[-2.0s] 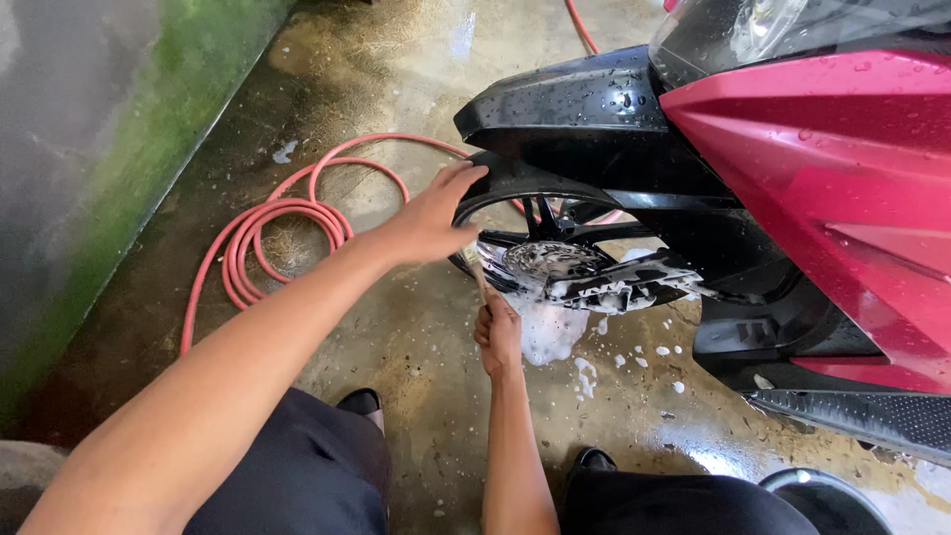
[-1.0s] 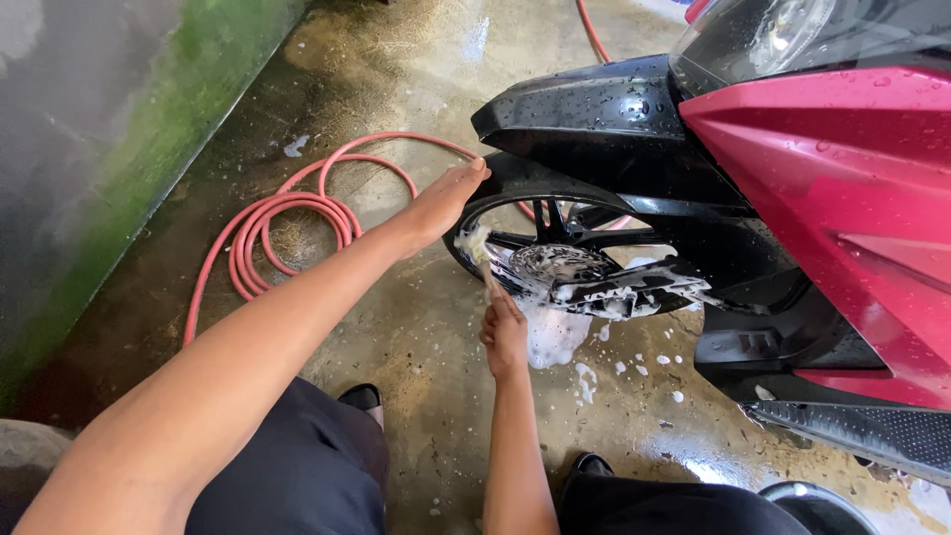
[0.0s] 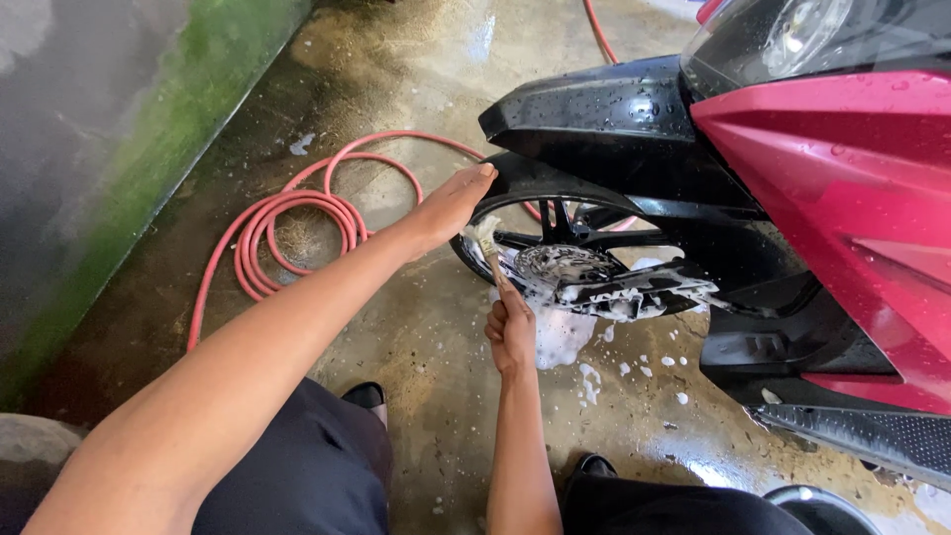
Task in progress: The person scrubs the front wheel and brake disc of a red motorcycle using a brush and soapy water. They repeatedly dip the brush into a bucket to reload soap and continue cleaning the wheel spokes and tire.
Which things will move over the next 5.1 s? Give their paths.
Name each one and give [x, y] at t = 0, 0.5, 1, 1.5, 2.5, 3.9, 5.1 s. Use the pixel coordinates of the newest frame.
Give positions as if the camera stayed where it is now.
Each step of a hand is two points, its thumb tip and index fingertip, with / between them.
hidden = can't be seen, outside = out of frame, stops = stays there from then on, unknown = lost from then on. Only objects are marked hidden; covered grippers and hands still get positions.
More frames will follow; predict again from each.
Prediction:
right hand: [505, 289]/[500, 272] [501, 290]/[496, 277] [502, 289]/[497, 276] [500, 293]/[498, 281] [501, 301]/[496, 292] [499, 297]/[494, 285] [502, 291]/[504, 280]

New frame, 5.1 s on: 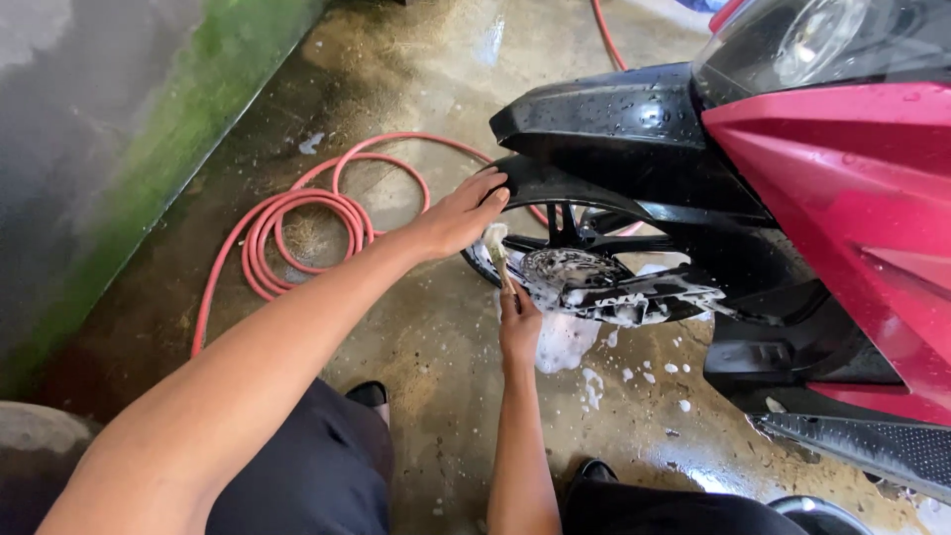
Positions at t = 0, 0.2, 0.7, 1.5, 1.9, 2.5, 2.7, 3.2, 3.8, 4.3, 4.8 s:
small wooden-handled brush: [501, 262] [499, 257] [491, 265] [493, 266] [497, 278] [501, 284] [506, 289] [513, 294] [533, 305] [529, 305] [521, 301]
right hand: [506, 291]/[508, 280] [511, 282]/[502, 278] [502, 297]/[499, 287] [502, 295]/[498, 293] [508, 302]/[502, 298] [511, 309]/[508, 301] [511, 313]/[512, 308] [515, 319]/[522, 310] [538, 321]/[541, 317] [536, 321]/[535, 318] [528, 320]/[527, 317]

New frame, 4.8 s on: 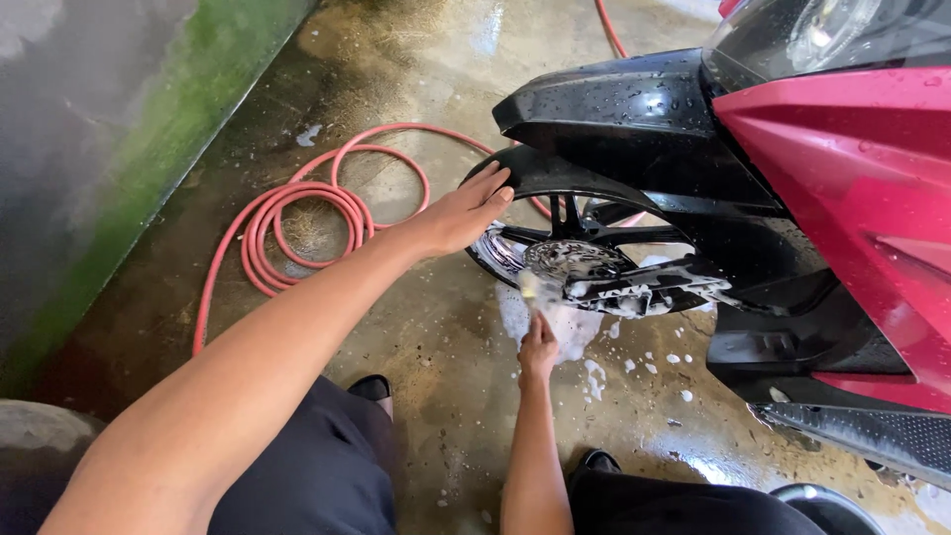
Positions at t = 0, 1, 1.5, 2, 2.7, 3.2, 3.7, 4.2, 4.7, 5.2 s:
small wooden-handled brush: [530, 299] [553, 309] [546, 308] [541, 306] [541, 303] [551, 308] [561, 311] [555, 312] [550, 306] [536, 304]
right hand: [538, 317]/[537, 314] [558, 326]/[556, 321] [547, 325]/[547, 322] [543, 324]/[546, 317] [552, 321]/[549, 317] [557, 325]/[557, 321] [568, 328]/[567, 324] [557, 328]/[560, 322] [552, 323]/[551, 318] [542, 324]/[541, 317]

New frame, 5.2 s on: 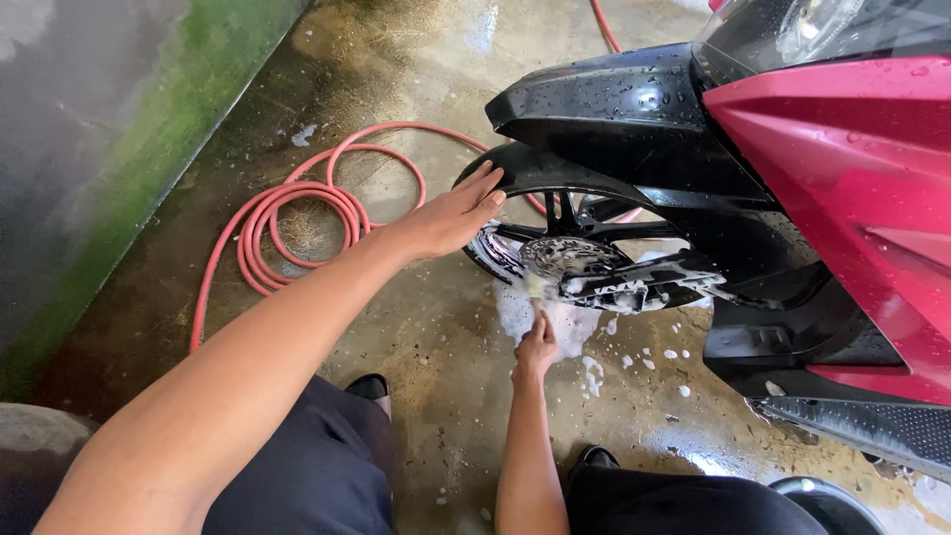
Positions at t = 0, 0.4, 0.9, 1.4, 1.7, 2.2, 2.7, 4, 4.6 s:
small wooden-handled brush: [535, 299] [548, 301] [533, 294] [528, 292] [517, 287] [500, 276] [497, 262] stops
right hand: [542, 319]/[541, 312] [552, 319]/[555, 313] [536, 314]/[537, 306] [533, 308]/[537, 304] [528, 309]/[527, 303] [514, 296]/[509, 285] [514, 282]/[506, 275] stops

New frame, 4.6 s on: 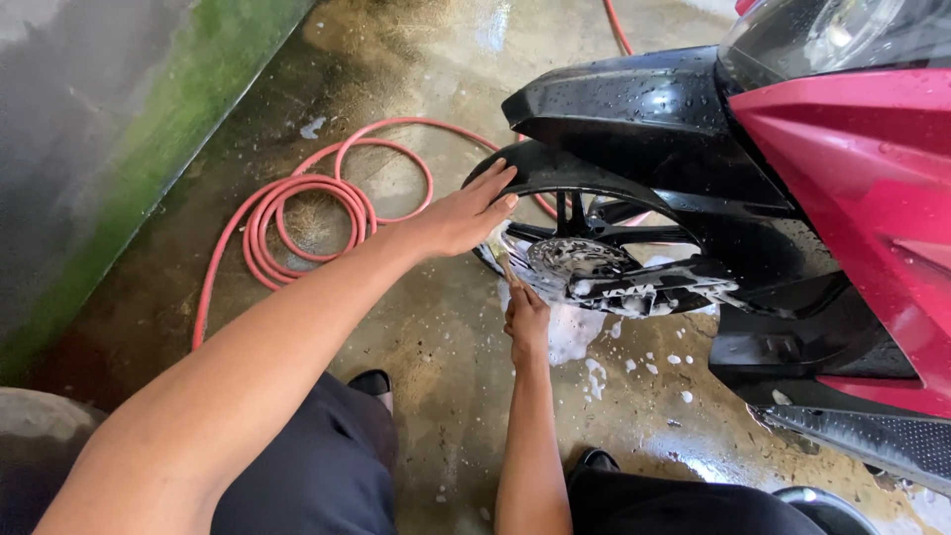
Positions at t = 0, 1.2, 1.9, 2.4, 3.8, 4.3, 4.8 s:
small wooden-handled brush: [505, 262] [507, 266] [506, 268] [500, 260] [523, 285] [548, 306] [555, 304]
right hand: [515, 285]/[509, 280] [518, 291]/[512, 284] [516, 289]/[511, 284] [514, 285]/[508, 280] [544, 308]/[535, 306] [560, 317]/[558, 318] [557, 313]/[558, 311]

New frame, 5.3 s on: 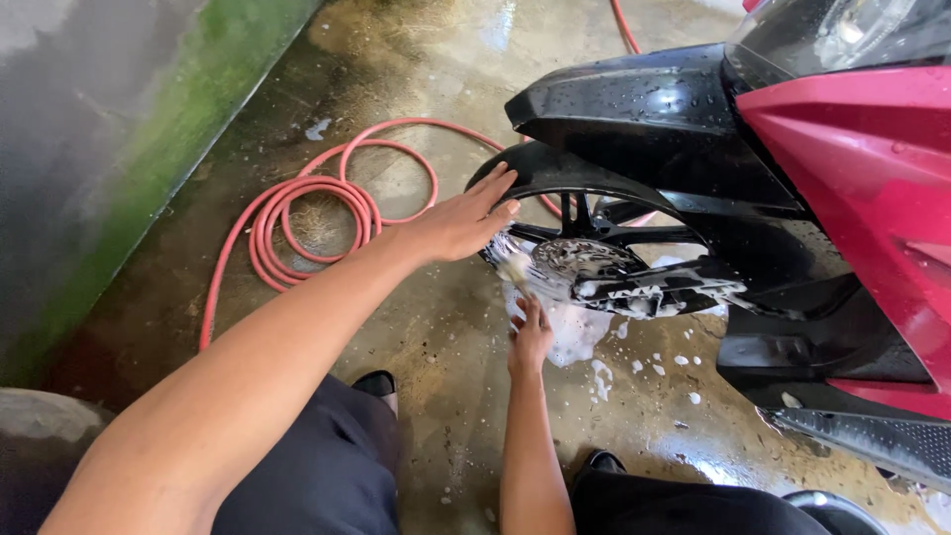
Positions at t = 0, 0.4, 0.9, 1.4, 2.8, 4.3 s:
small wooden-handled brush: [520, 282] [531, 288] [503, 273] [504, 272] [521, 279] [530, 258]
left hand: [514, 204]/[511, 175] [512, 198]/[512, 173] [515, 204]/[514, 177] [518, 216]/[514, 183] [522, 165]/[519, 155] [554, 150]/[584, 102]
right hand: [533, 299]/[530, 298] [540, 301]/[542, 300] [527, 289]/[518, 281] [531, 297]/[520, 292] [538, 293]/[534, 293] [527, 268]/[532, 266]

